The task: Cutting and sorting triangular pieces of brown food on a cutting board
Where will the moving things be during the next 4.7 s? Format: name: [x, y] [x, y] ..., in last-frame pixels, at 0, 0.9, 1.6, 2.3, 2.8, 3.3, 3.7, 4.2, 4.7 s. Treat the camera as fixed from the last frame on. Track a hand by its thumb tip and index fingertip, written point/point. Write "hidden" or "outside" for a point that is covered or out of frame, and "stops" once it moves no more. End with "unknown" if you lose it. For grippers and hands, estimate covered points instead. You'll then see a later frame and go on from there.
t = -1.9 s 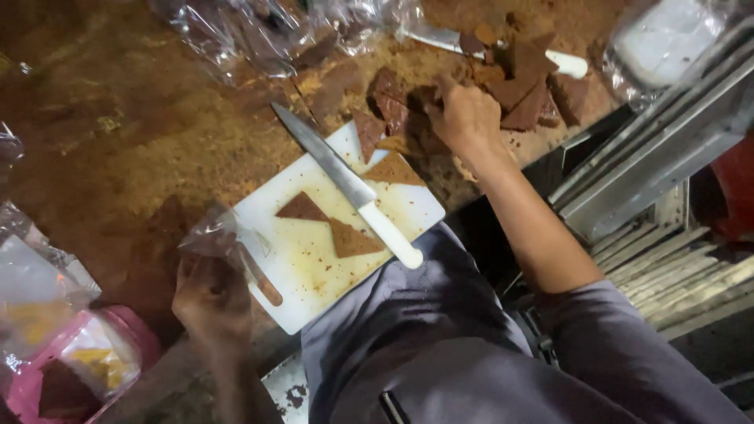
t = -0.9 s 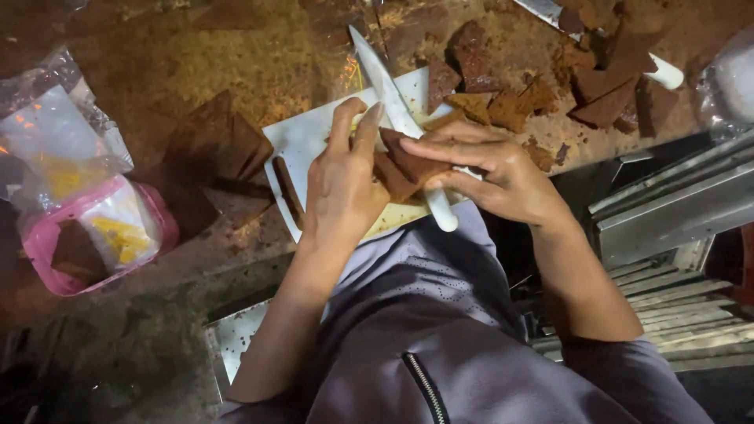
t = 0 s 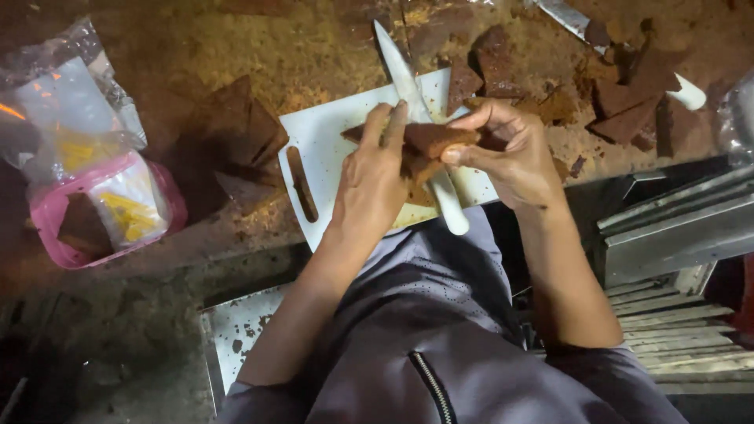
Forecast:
clear plastic bag with yellow label: [383, 92] [372, 86] [373, 89] [331, 113] [328, 108] [322, 112] [323, 117] [334, 118] [351, 124]
stacked pair of brown cake triangles: [434, 144] [427, 153] [430, 146] [428, 149] [424, 143] [433, 146] [441, 158] [420, 173] [406, 159]
left hand: [400, 169]/[402, 105] [384, 172]/[408, 116] [390, 168]/[412, 106] [365, 158]/[373, 124] [358, 153]/[369, 128] [354, 159]/[362, 129] [350, 157]/[357, 129] [359, 170]/[369, 126] [391, 184]/[394, 125]
right hand: [443, 157]/[457, 126] [447, 163]/[445, 124] [452, 152]/[456, 134] [439, 149]/[439, 134] [433, 145]/[434, 129] [447, 145]/[452, 133] [455, 171]/[454, 153] [442, 194]/[434, 168] [404, 176]/[406, 150]

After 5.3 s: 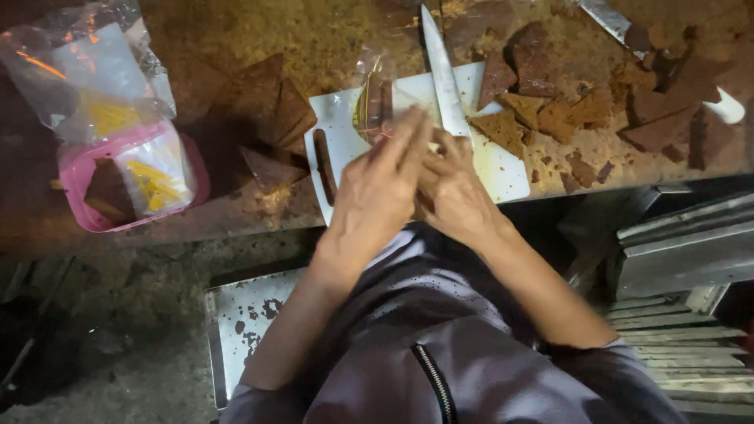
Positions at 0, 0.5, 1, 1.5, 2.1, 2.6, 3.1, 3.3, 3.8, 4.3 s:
clear plastic bag with yellow label: [375, 104] [374, 191] hidden hidden hidden hidden hidden hidden hidden hidden
clear plastic bag with yellow label: hidden hidden hidden hidden [121, 119] [202, 104] [256, 78] [268, 87] [284, 76] [288, 104]
stacked pair of brown cake triangles: [379, 112] [375, 201] hidden hidden hidden hidden hidden hidden hidden hidden
reddish brown cake triangle: hidden hidden hidden [389, 49] [480, 150] [493, 157] stops
glossy dark cake piece: hidden hidden hidden hidden [546, 70] [546, 70] [538, 59] [541, 65] [577, 87] [606, 88]
left hand: [407, 166]/[432, 121] [120, 166]/[127, 151] [172, 171]/[146, 164] [143, 176]/[154, 159] [175, 130]/[155, 105] [245, 125]/[232, 93] [307, 104]/[294, 99] [296, 102]/[305, 100] [312, 97]/[312, 98] [324, 131]/[328, 140]
right hand: [406, 189]/[401, 168] [377, 175]/[358, 188] outside [394, 49]/[384, 34] [501, 166]/[492, 143] [551, 143]/[548, 137] [526, 77]/[555, 68] [531, 79]/[556, 54] [556, 104]/[590, 86] [525, 167]/[543, 140]

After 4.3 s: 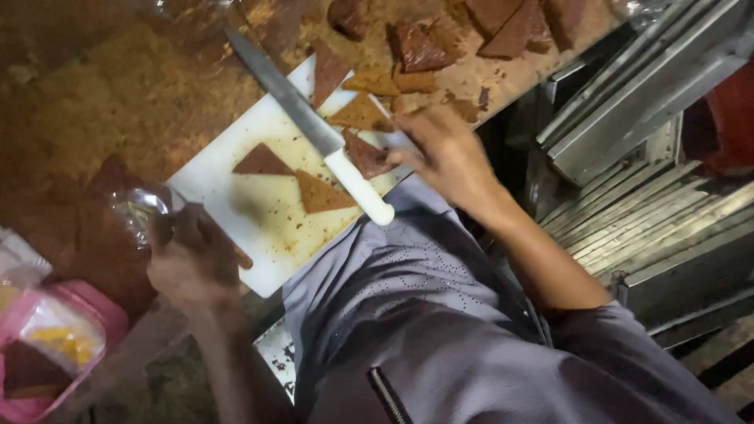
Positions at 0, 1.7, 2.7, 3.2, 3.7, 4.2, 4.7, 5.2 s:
large white-handled knife: [320, 134] [320, 134] [320, 134] [319, 133] [350, 210] [315, 187] [324, 198] [357, 220]
clear plastic bag with yellow label: [141, 212] [43, 94] [49, 132] stops
golden brown cake triangle: hidden outside [384, 148] [233, 254] [241, 235] [309, 197] [300, 203] [293, 197]
left hand: [190, 218]/[200, 223] [115, 122]/[86, 110] [404, 172]/[375, 116] [249, 261]/[209, 237] [268, 240]/[214, 221] [311, 200]/[284, 184] [314, 207]/[289, 194] [307, 209]/[294, 195]
right hand: [396, 151]/[399, 116] outside [404, 168]/[391, 124] [369, 207]/[350, 151] [392, 247]/[381, 221] [349, 241]/[330, 196] [367, 241]/[339, 210] [424, 286]/[387, 233]

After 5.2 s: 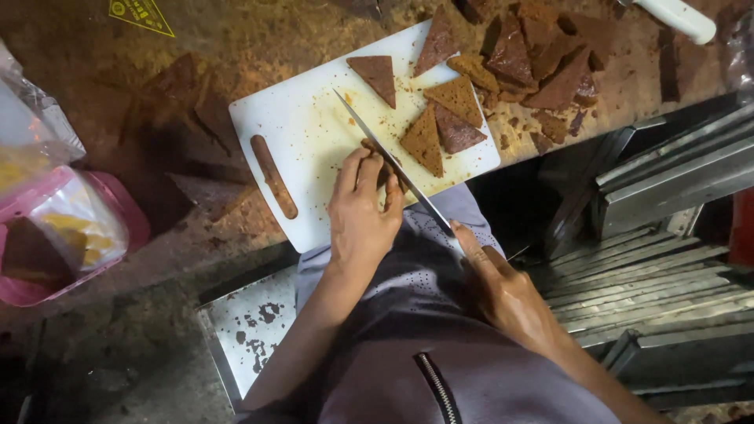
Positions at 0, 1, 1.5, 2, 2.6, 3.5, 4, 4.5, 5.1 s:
large white-handled knife: [426, 205] [426, 208] [352, 154] stops
dark brown cake triangle: [375, 74] [375, 74] [368, 76] [372, 119] [385, 121] [293, 13] outside stops
golden brown cake triangle: [379, 163] [356, 174] [297, 161] [331, 135] [373, 131] [298, 29] [289, 20] stops
dark brown cake triangle: [436, 44] [436, 44] [436, 44] [436, 44] [436, 44] [439, 42] [450, 83] [283, 167] [273, 170]
thick dark brown cake triangle: [510, 54] [510, 54] [510, 54] [510, 54] [510, 54] [510, 54] [510, 54] [510, 54] [522, 38]
left hand: [389, 179]/[382, 161] [351, 190]/[345, 163] [291, 182]/[277, 153] [332, 155]/[314, 134] [370, 152]/[363, 120] outside/[292, 0] [446, 116]/[443, 59] [286, 159]/[274, 175] [397, 172]/[382, 137]
right hand: [475, 290]/[459, 227] [468, 277]/[452, 221] [380, 101]/[391, 71] [386, 121]/[384, 91] [392, 148]/[402, 131] [430, 51]/[455, 35] [444, 92]/[461, 71] [472, 113]/[483, 100] [517, 70]/[548, 36]

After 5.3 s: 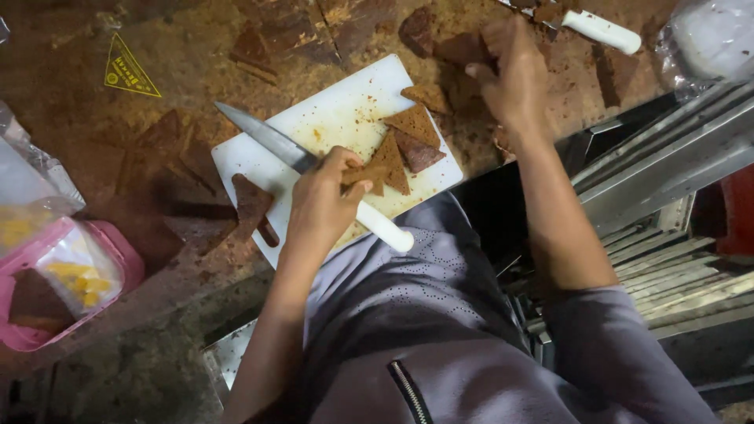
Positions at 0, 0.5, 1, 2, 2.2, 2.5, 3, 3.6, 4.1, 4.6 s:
thin light brown cake slice: [363, 177] [341, 139] [347, 150] [353, 157] [353, 157] [353, 157] hidden hidden hidden hidden
thick dark brown cake triangle: [465, 49] [451, 109] [414, 89] [352, 110] [360, 111] [359, 106] [410, 116] [428, 123] [420, 143] [427, 145]
light brown cake wedge: [426, 98] [426, 98] [426, 98] [426, 98] [432, 97] [444, 94] [442, 91] [445, 120] [440, 133] [444, 137]
left hand: [367, 187]/[357, 167] [348, 145]/[341, 133] [349, 150]/[344, 134] [331, 123]/[326, 90] [332, 143]/[364, 95] [355, 120]/[352, 90] [404, 113]/[390, 87] [408, 115]/[411, 102] [416, 126]/[415, 109] [411, 117]/[418, 114]
right hand: [468, 69]/[489, 37] [456, 106]/[469, 94] [421, 112]/[432, 93] [450, 117]/[431, 73] [449, 112]/[441, 93] [451, 103]/[452, 83] [448, 111]/[452, 84] [456, 125]/[437, 112] [445, 135]/[427, 121] [440, 138]/[420, 123]

